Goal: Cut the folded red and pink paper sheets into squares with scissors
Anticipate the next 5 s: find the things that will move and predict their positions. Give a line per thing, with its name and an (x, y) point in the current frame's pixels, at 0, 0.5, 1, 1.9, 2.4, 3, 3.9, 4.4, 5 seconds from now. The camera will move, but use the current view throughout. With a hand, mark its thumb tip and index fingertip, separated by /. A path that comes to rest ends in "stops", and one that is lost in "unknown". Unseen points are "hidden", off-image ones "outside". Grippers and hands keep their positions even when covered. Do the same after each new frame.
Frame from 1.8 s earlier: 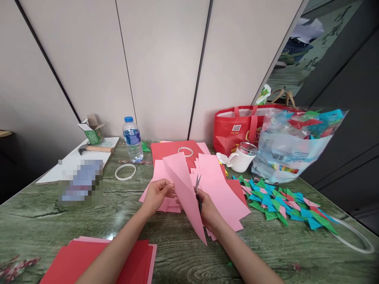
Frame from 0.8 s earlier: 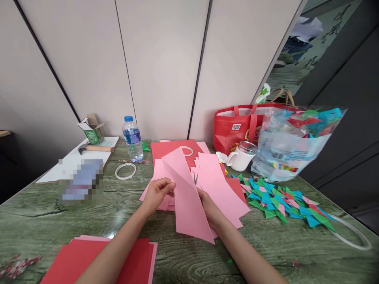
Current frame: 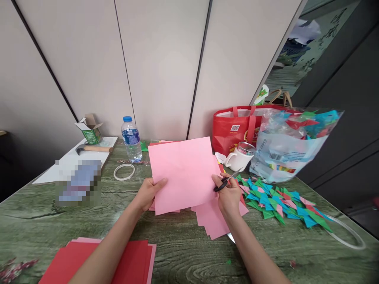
creased pink paper sheet: (182, 175) (185, 164) (182, 165) (186, 182) (177, 162) (172, 150) (182, 156) stops
black-handled scissors: (225, 182) (224, 182) (219, 181) (228, 179) (219, 187) (190, 212) (193, 210) stops
left hand: (169, 181)/(171, 184) (171, 183)/(173, 178) (163, 177)/(165, 174) (169, 185)/(171, 186) (165, 179)/(168, 179) (164, 174)/(165, 175) (172, 180)/(173, 189) stops
right hand: (214, 177)/(220, 175) (213, 177)/(218, 174) (207, 181)/(213, 176) (216, 176)/(222, 173) (207, 189)/(207, 181) (181, 227)/(179, 207) (182, 219)/(182, 205) stops

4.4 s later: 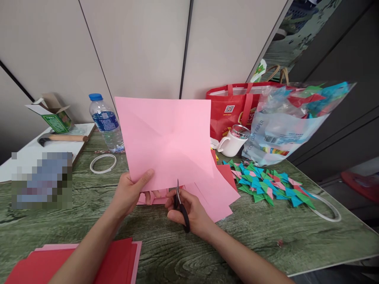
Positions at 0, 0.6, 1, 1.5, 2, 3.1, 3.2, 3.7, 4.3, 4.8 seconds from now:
creased pink paper sheet: (167, 144) (166, 143) (166, 143) (166, 144) (167, 144) (171, 147) (171, 148) (173, 149) (177, 153) (176, 153)
left hand: (154, 173)/(155, 183) (156, 176)/(156, 186) (156, 176)/(156, 187) (156, 177)/(157, 187) (157, 177)/(158, 188) (159, 180)/(161, 193) (159, 180)/(161, 193) (161, 182)/(163, 193) (165, 185)/(166, 195) (165, 184)/(166, 195)
right hand: (167, 218)/(168, 201) (166, 218)/(168, 200) (167, 214)/(169, 200) (168, 211)/(170, 203) (167, 209)/(171, 203) (169, 208)/(172, 200) (169, 207)/(172, 200) (169, 206)/(174, 202) (171, 206)/(176, 204) (171, 204)/(177, 205)

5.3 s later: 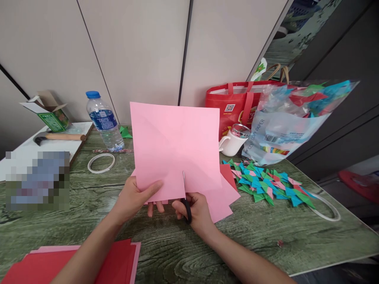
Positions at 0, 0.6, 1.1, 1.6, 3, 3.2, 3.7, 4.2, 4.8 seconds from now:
creased pink paper sheet: (176, 153) (171, 154) (172, 159) (171, 160) (164, 157) (166, 158) (173, 164) (174, 166) (174, 166)
left hand: (165, 185)/(165, 194) (154, 181)/(156, 173) (155, 180)/(157, 171) (156, 181)/(156, 175) (149, 175)/(150, 167) (152, 177)/(153, 171) (161, 185)/(160, 181) stops
right hand: (171, 203)/(176, 206) (169, 204)/(178, 206) (169, 210)/(168, 200) (170, 209)/(173, 205) (187, 215)/(172, 183) (183, 215)/(173, 176) (175, 209)/(172, 181) (173, 206)/(177, 195) (174, 205)/(179, 197)

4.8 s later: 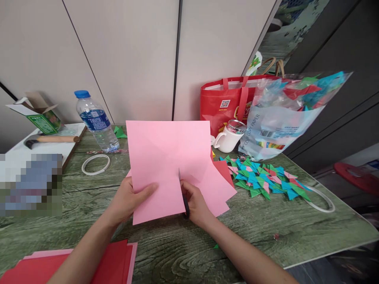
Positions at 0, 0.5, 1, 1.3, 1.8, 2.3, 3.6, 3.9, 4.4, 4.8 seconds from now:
creased pink paper sheet: (169, 166) (169, 166) (169, 166) (173, 165) (170, 172) (171, 172) (172, 178) (172, 178) (171, 178) (171, 175)
black-handled scissors: (184, 196) (184, 196) (184, 195) (184, 191) (181, 187) (181, 185) (184, 184) (184, 184) (184, 183) (185, 194)
left hand: (158, 186)/(156, 182) (158, 186)/(157, 182) (158, 186)/(157, 182) (156, 183)/(156, 185) (153, 182)/(152, 187) (154, 183)/(153, 187) (159, 187)/(157, 193) (158, 187)/(157, 193) (159, 188)/(158, 193) (156, 185)/(155, 188)
right hand: (169, 205)/(174, 196) (170, 203)/(173, 195) (170, 201)/(172, 195) (172, 200)/(172, 194) (170, 202)/(170, 190) (170, 201)/(172, 192) (174, 198)/(174, 188) (174, 199)/(175, 189) (175, 198)/(176, 192) (175, 198)/(177, 196)

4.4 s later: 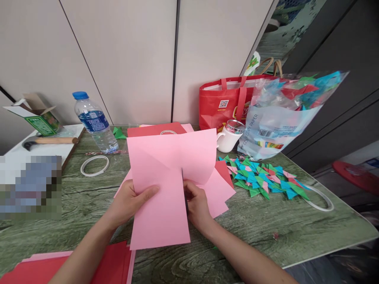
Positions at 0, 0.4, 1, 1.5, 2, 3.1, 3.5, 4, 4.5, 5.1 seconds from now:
creased pink paper sheet: (170, 178) (170, 175) (164, 190) (165, 188) (165, 188) (167, 193) stops
black-handled scissors: (184, 184) (184, 194) (179, 199) (179, 197) (178, 194) (179, 180) stops
left hand: (158, 188)/(157, 194) (155, 186)/(154, 189) (150, 178)/(146, 185) (149, 180)/(144, 189) (148, 180)/(144, 190) (153, 182)/(146, 193) stops
right hand: (175, 199)/(175, 193) (174, 199)/(176, 197) (170, 203)/(170, 185) (166, 206)/(166, 190) (169, 205)/(169, 180) (167, 205)/(172, 197) (167, 204)/(174, 200) (168, 202)/(175, 200) (169, 202)/(173, 199) (171, 201)/(171, 197)

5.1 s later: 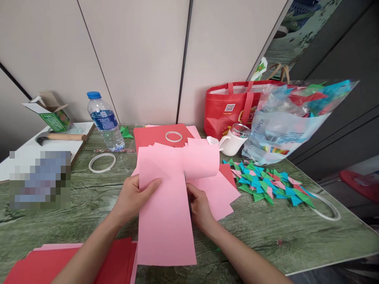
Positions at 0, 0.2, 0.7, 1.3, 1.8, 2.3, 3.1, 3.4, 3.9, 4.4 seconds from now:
creased pink paper sheet: (174, 194) (174, 194) (175, 198) (176, 200) (177, 200) (177, 200) (176, 200) (176, 200) (177, 203) (177, 204)
black-handled scissors: (185, 181) (185, 181) (188, 181) (191, 182) (191, 180) (191, 180) (191, 181) (191, 184) (193, 186) (194, 188)
left hand: (160, 181)/(153, 192) (159, 182)/(153, 193) (163, 184)/(156, 195) (165, 186)/(161, 195) (166, 186)/(161, 195) (165, 186)/(161, 194) (166, 187)/(162, 195) (166, 186)/(162, 195) (167, 188)/(163, 197) (169, 188)/(164, 197)
right hand: (176, 200)/(176, 196) (177, 199)/(176, 196) (178, 199)/(178, 193) (178, 198)/(181, 189) (178, 198)/(181, 191) (178, 197)/(181, 192) (180, 197)/(183, 194) (180, 196)/(183, 195) (181, 196)/(182, 189) (180, 194)/(184, 189)

